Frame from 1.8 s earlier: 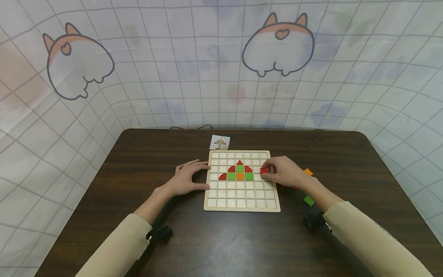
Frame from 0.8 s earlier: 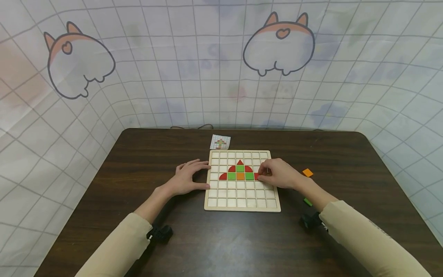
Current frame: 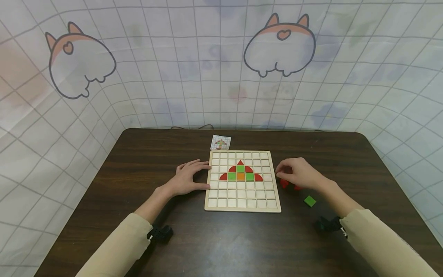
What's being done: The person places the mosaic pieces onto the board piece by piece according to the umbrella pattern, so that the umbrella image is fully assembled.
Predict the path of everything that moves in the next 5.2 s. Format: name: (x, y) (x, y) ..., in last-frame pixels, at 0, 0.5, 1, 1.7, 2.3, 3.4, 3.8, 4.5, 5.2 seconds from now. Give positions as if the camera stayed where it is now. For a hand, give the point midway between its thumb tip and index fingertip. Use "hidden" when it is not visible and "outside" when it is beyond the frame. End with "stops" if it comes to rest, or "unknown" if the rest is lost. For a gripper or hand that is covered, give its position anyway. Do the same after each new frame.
green square mosaic piece: (310, 202) (310, 202) (310, 202) (311, 202) (307, 197) (272, 181) (263, 180) (248, 182) (242, 184)
right hand: (273, 173) (289, 173) (303, 186) (305, 200) (302, 195) (269, 181) (260, 180) (245, 181) (241, 185)

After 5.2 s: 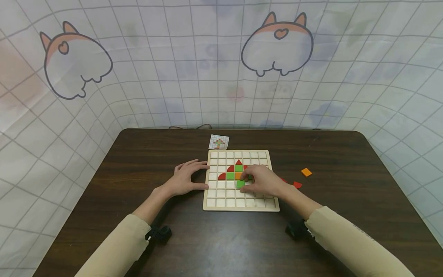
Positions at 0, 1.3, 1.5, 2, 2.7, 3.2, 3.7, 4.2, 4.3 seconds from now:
orange square mosaic piece: (307, 172) (307, 172) (307, 172) (307, 172) (307, 172) (306, 172) (303, 170) (298, 168) (297, 168)
right hand: (239, 184) (257, 180) (267, 177) (288, 172) (305, 168) (304, 171) (302, 171) (297, 168) (296, 168)

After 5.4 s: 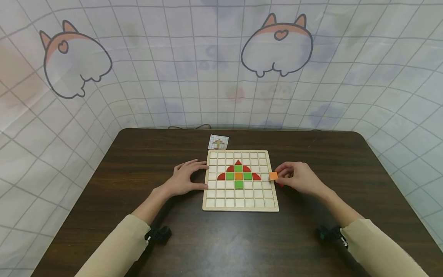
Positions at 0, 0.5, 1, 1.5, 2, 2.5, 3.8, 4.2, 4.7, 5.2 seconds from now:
orange square mosaic piece: (273, 176) (264, 181) (253, 185) (245, 189) (241, 192) stops
right hand: (273, 175) (263, 181) (254, 186) (245, 189) (242, 191) (242, 191) (243, 193) (259, 187) (279, 181) (288, 180)

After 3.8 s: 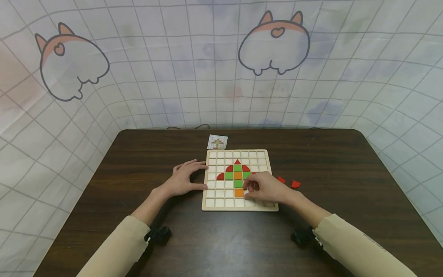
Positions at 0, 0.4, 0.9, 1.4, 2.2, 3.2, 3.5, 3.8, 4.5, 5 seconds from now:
red quarter-circle mosaic piece: (296, 184) (296, 184) (296, 184) (296, 184) (295, 183) (294, 182) (294, 181) (293, 181) (287, 178) (271, 179)
right hand: (243, 192) (258, 186) (278, 180) (288, 178) (290, 182) (291, 181) (291, 180) (290, 178) (285, 176) (270, 177)

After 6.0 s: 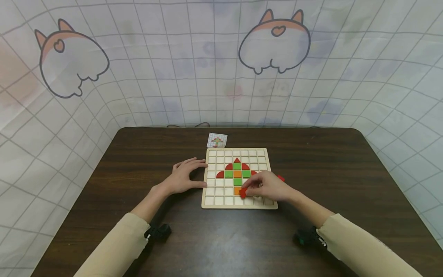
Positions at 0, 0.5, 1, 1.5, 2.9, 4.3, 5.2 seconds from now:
red quarter-circle mosaic piece: (281, 178) (281, 178) (281, 178) (281, 178) (281, 179) (274, 175) (244, 186)
right hand: (242, 189) (239, 197) (240, 197) (241, 195) (277, 178) (272, 175) (242, 187)

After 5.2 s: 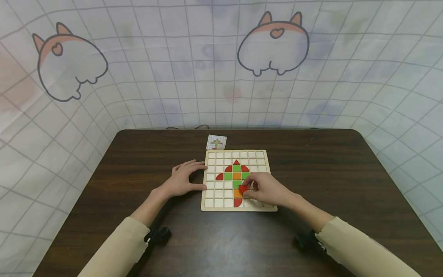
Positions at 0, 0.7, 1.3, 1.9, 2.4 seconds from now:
red quarter-circle mosaic piece: (243, 189) (230, 198) (229, 202) stops
right hand: (242, 190) (229, 198) (228, 202) (228, 201) (234, 199)

